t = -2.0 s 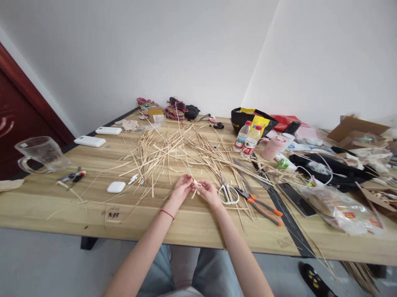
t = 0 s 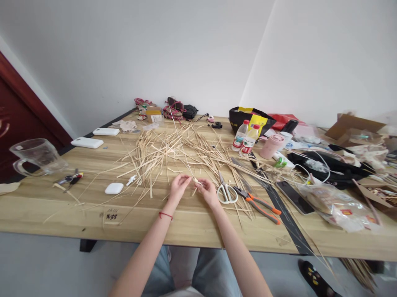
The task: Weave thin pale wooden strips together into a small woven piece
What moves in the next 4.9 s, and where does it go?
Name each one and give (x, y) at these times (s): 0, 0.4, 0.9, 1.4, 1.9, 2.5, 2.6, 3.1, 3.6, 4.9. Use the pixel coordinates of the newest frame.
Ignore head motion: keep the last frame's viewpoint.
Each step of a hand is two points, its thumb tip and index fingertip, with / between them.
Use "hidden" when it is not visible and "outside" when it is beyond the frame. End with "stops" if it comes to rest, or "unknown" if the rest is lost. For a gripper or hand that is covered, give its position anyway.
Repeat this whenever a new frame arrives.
left hand: (192, 180)/(189, 178) (193, 183)/(193, 181) (193, 183)/(194, 181) (193, 183)/(193, 181) (190, 183)/(193, 184) (193, 182)/(194, 180) (195, 184)/(195, 182) (196, 187)/(196, 184) stops

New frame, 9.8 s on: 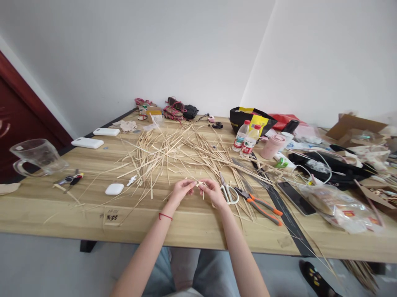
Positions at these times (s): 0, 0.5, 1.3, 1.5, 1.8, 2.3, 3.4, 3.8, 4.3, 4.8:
right hand: (200, 186)/(199, 183) (199, 186)/(199, 183) (199, 185)/(201, 184) (202, 183)/(204, 183) (205, 180)/(207, 180) (201, 185)/(203, 183) (201, 185)/(200, 184) (202, 183)/(200, 183) (202, 184)/(203, 184) (199, 181)/(199, 183)

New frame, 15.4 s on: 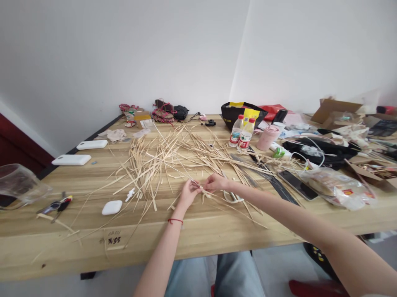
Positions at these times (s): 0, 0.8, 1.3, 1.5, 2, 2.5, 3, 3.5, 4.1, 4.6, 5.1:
small woven piece of pale wooden strips: (204, 192) (202, 190) (202, 187) (202, 189) (200, 187) (201, 188) (202, 191) (199, 186) stops
left hand: (203, 190)/(198, 184) (202, 187)/(198, 183) (201, 186)/(200, 181) (200, 183)/(200, 179) (199, 182)/(198, 181) (200, 183)/(199, 184) (195, 180)/(194, 178) (194, 180)/(191, 181) (197, 181)/(192, 181) (199, 183)/(191, 182) (196, 181)/(192, 182)
right hand: (203, 191)/(204, 191) (205, 191)/(203, 190) (202, 189)/(201, 188) (201, 187)/(199, 187) (200, 183)/(198, 182) (200, 185)/(201, 180) (201, 188)/(197, 186) (201, 184)/(202, 185) (204, 181)/(204, 183) (204, 181)/(204, 184) (202, 184)/(202, 184)

